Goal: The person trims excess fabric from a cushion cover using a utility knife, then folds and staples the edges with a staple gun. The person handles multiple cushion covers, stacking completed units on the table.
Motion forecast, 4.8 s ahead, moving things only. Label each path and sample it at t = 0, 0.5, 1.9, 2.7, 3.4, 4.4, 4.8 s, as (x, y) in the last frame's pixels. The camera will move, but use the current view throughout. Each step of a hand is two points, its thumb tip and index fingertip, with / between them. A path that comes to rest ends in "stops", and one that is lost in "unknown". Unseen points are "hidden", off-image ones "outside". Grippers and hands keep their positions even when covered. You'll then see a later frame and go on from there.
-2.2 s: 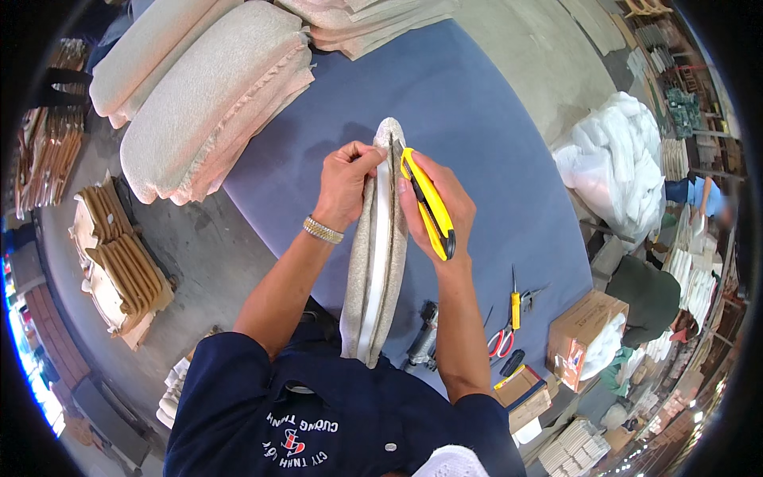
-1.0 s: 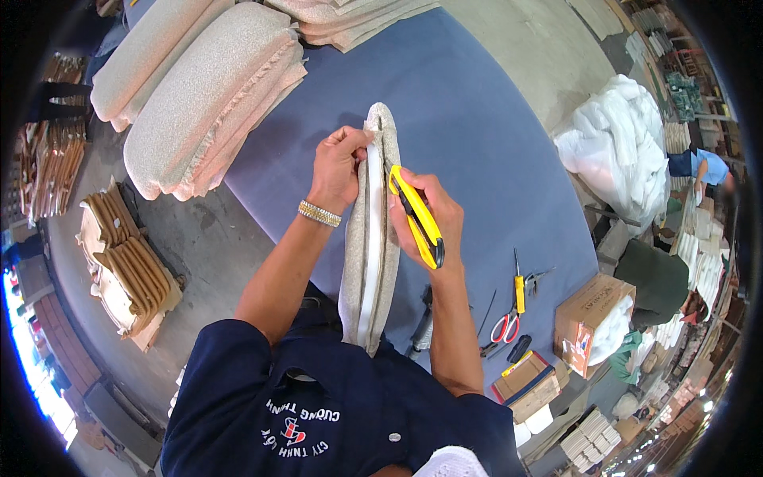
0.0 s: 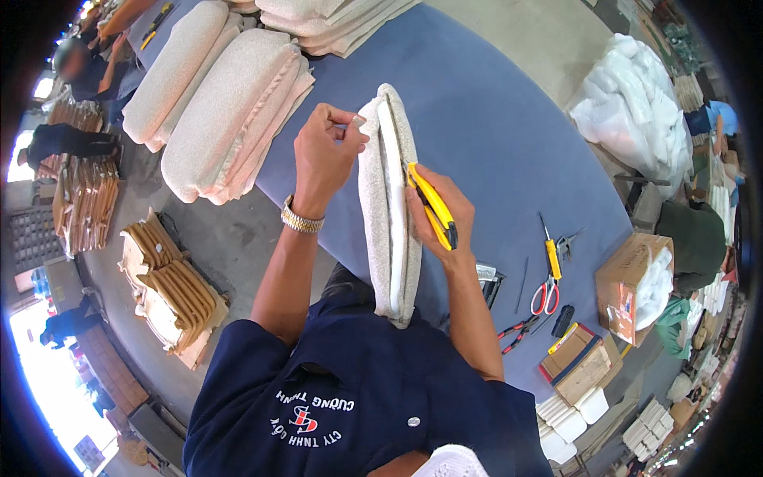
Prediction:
yellow and black utility knife: (432, 205) (463, 204) (439, 207) (442, 271) (461, 298) (444, 296) (433, 293)
strip of beige scrap fabric: (356, 123) (384, 182) (383, 173) (389, 169) (376, 246) (395, 253) (393, 257)
left hand: (356, 124)/(354, 119) (409, 192)/(394, 173) (402, 170)/(394, 169) (405, 165)/(392, 174) (400, 241)/(385, 235) (394, 250)/(386, 247) (401, 254)/(391, 249)
right hand: (412, 189)/(420, 168) (445, 182)/(452, 161) (421, 188)/(428, 170) (424, 251)/(433, 237) (446, 281)/(458, 262) (426, 280)/(439, 260) (416, 275)/(430, 256)

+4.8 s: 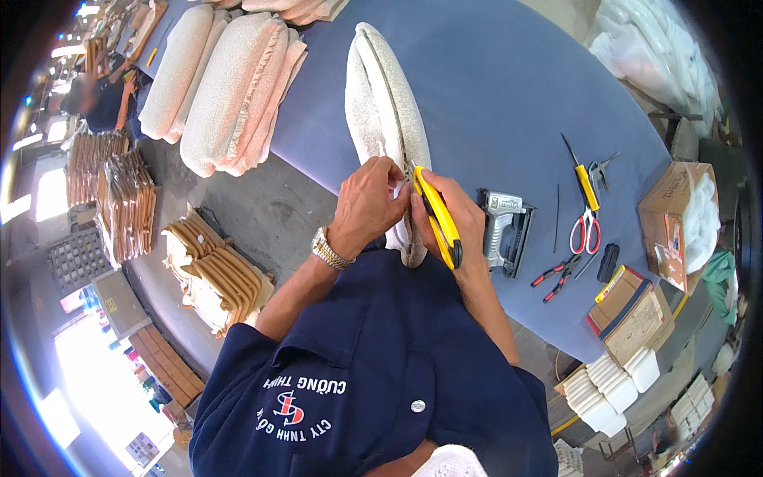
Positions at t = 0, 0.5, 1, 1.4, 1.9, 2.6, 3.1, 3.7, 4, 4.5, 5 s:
yellow and black utility knife: (438, 215) (459, 198) (456, 200) (459, 203) (445, 160) (417, 111) (420, 127) (422, 113) (438, 102) (423, 111) (421, 114)
strip of beige scrap fabric: (396, 186) (374, 178) (386, 158) (379, 168) (381, 164) (379, 140) (381, 143) (381, 119) (381, 122) stops
left hand: (404, 182)/(393, 178) (393, 174)/(389, 178) (401, 155)/(386, 171) (387, 153)/(384, 164) (391, 147)/(388, 155) (384, 119)/(384, 128) (385, 119)/(384, 129) (387, 107)/(389, 117) (382, 99)/(395, 105) (381, 98)/(390, 109) (383, 104)/(390, 112)
right hand: (416, 196)/(426, 173) (436, 180)/(435, 167) (434, 187)/(433, 171) (437, 185)/(445, 163) (424, 144)/(431, 128) (398, 104)/(403, 84) (400, 120)/(404, 102) (405, 102)/(409, 82) (415, 90)/(419, 71) (400, 98)/(405, 80) (401, 103)/(404, 84)

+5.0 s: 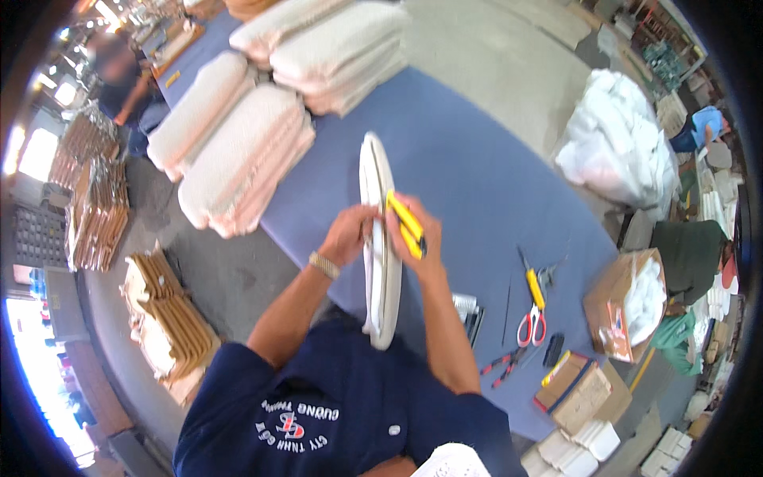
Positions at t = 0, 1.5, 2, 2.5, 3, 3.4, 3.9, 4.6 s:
yellow and black utility knife: (407, 224) (434, 295) (409, 314) (402, 328) (403, 360) (404, 351) stops
strip of beige scrap fabric: (371, 227) hidden (374, 273) (373, 267) (366, 275) (364, 292) (379, 302) (380, 309)
left hand: (374, 208)/(379, 215) (381, 267)/(373, 270) (384, 266)/(374, 267) (386, 270)/(376, 270) (381, 268)/(371, 269) (375, 304)/(375, 297) (386, 309)/(381, 292) (381, 312)/(377, 306)
right hand: (393, 212)/(398, 196) (417, 280)/(424, 263) (394, 298)/(404, 281) (390, 310)/(399, 295) (390, 345)/(398, 328) (389, 339)/(398, 325) stops

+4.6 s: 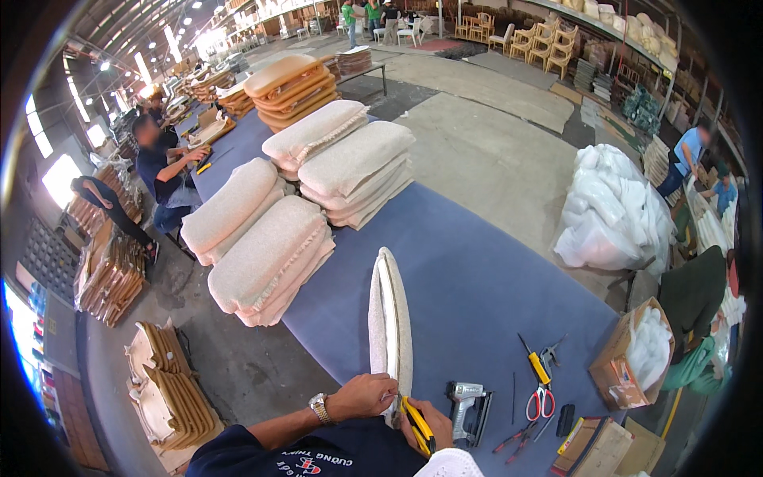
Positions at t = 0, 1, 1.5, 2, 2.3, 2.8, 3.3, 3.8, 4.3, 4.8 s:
yellow and black utility knife: (416, 426) (423, 432) (425, 429) (426, 430) (413, 430) (414, 434) (414, 442) (414, 447) (448, 437) (502, 366)
strip of beige scrap fabric: (392, 396) (376, 393) (379, 391) (379, 394) (378, 393) (382, 395) (381, 394) (379, 393) (374, 382) (361, 357)
left hand: (393, 398)/(390, 394) (385, 392)/(378, 393) (399, 396)/(371, 393) (394, 396)/(380, 396) (390, 394)/(378, 399) (394, 395)/(380, 400) (393, 393)/(378, 400) (390, 391)/(378, 400) (385, 372)/(378, 383) (362, 341)/(363, 349)
right hand: (400, 416)/(411, 402) (407, 419)/(417, 404) (409, 418)/(420, 403) (410, 418)/(420, 402) (399, 417)/(408, 402) (401, 420)/(409, 408) (401, 431)/(409, 418) (401, 437)/(408, 423) (436, 423)/(446, 412) (503, 390)/(526, 377)

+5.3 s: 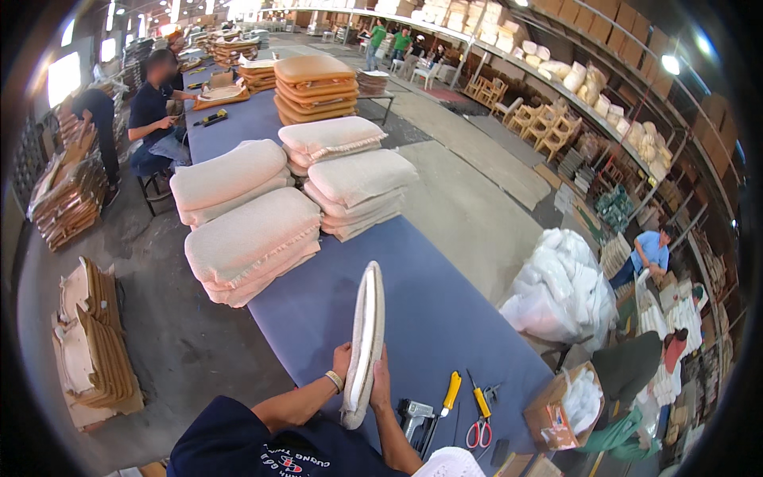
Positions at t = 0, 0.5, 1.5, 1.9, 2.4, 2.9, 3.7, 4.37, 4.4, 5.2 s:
beige upholstered cushion: (364, 343) (350, 329) (350, 329) (350, 329) (350, 329) (350, 329) (347, 336) (347, 338) (347, 336) (353, 264)
strip of beige scrap fabric: (333, 346) (334, 332) (243, 439) (245, 452) hidden hidden hidden hidden hidden hidden
left hand: (359, 344)/(365, 345) (343, 319)/(338, 332) (245, 445)/(245, 431) (226, 473)/(222, 444) (211, 470)/(217, 453) (225, 471)/(234, 456) (268, 367)/(269, 353) (292, 378)/(284, 381) (292, 377)/(282, 381) (391, 233)/(378, 224)
right hand: (373, 359)/(380, 343) (371, 358)/(362, 344) (250, 436)/(242, 429) (249, 448)/(249, 442) outside outside (366, 353)/(384, 355) (370, 354)/(386, 361) (370, 355)/(387, 363) (379, 299)/(387, 289)

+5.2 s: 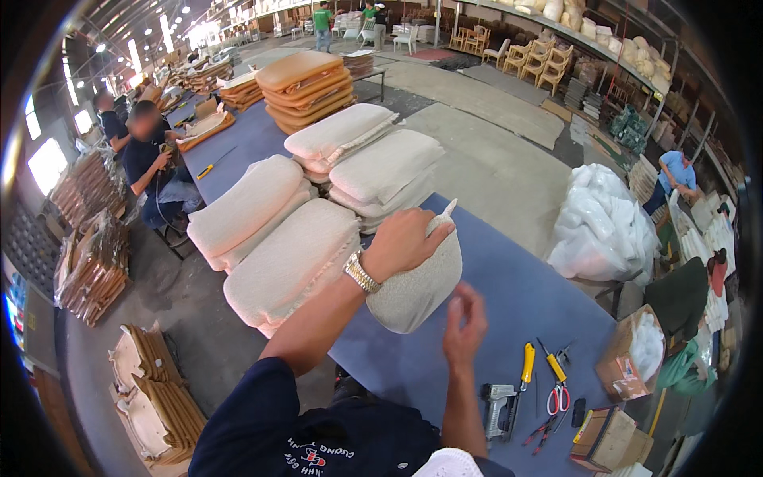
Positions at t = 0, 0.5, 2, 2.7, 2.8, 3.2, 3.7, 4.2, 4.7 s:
beige upholstered cushion: (416, 274) (410, 286) (459, 278) (445, 322) (419, 332) (406, 336) (412, 350) (315, 442) outside
left hand: (450, 232)/(432, 223) (434, 249)/(416, 243) (460, 310)/(453, 261) (396, 362)/(394, 333) (394, 360)/(389, 334) (382, 365)/(370, 342) (384, 378)/(369, 357) (267, 474)/(267, 459) unknown
right hand: (451, 302)/(456, 289) (454, 222)/(443, 228) (519, 222)/(491, 242) (551, 266)/(535, 262) (531, 272)/(520, 269) (481, 282)/(478, 283) (505, 281)/(504, 285) (401, 343)/(397, 345) (225, 437)/(235, 441)

